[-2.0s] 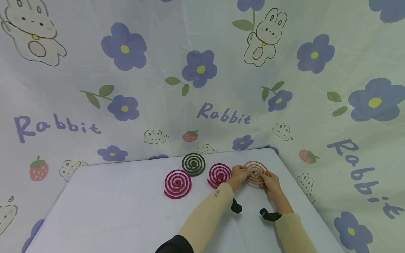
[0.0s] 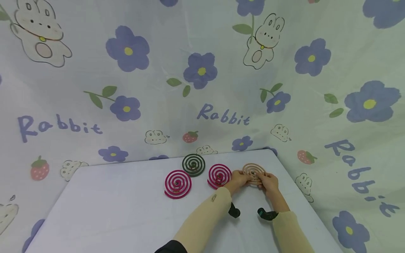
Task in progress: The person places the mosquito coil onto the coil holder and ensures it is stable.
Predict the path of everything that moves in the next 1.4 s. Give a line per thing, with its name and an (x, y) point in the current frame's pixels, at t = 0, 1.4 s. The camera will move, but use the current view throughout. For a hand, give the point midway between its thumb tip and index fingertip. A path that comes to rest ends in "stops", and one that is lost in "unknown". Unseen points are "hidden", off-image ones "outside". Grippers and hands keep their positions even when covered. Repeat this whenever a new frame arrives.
left hand: (247, 177) (224, 204)
right hand: (257, 175) (263, 187)

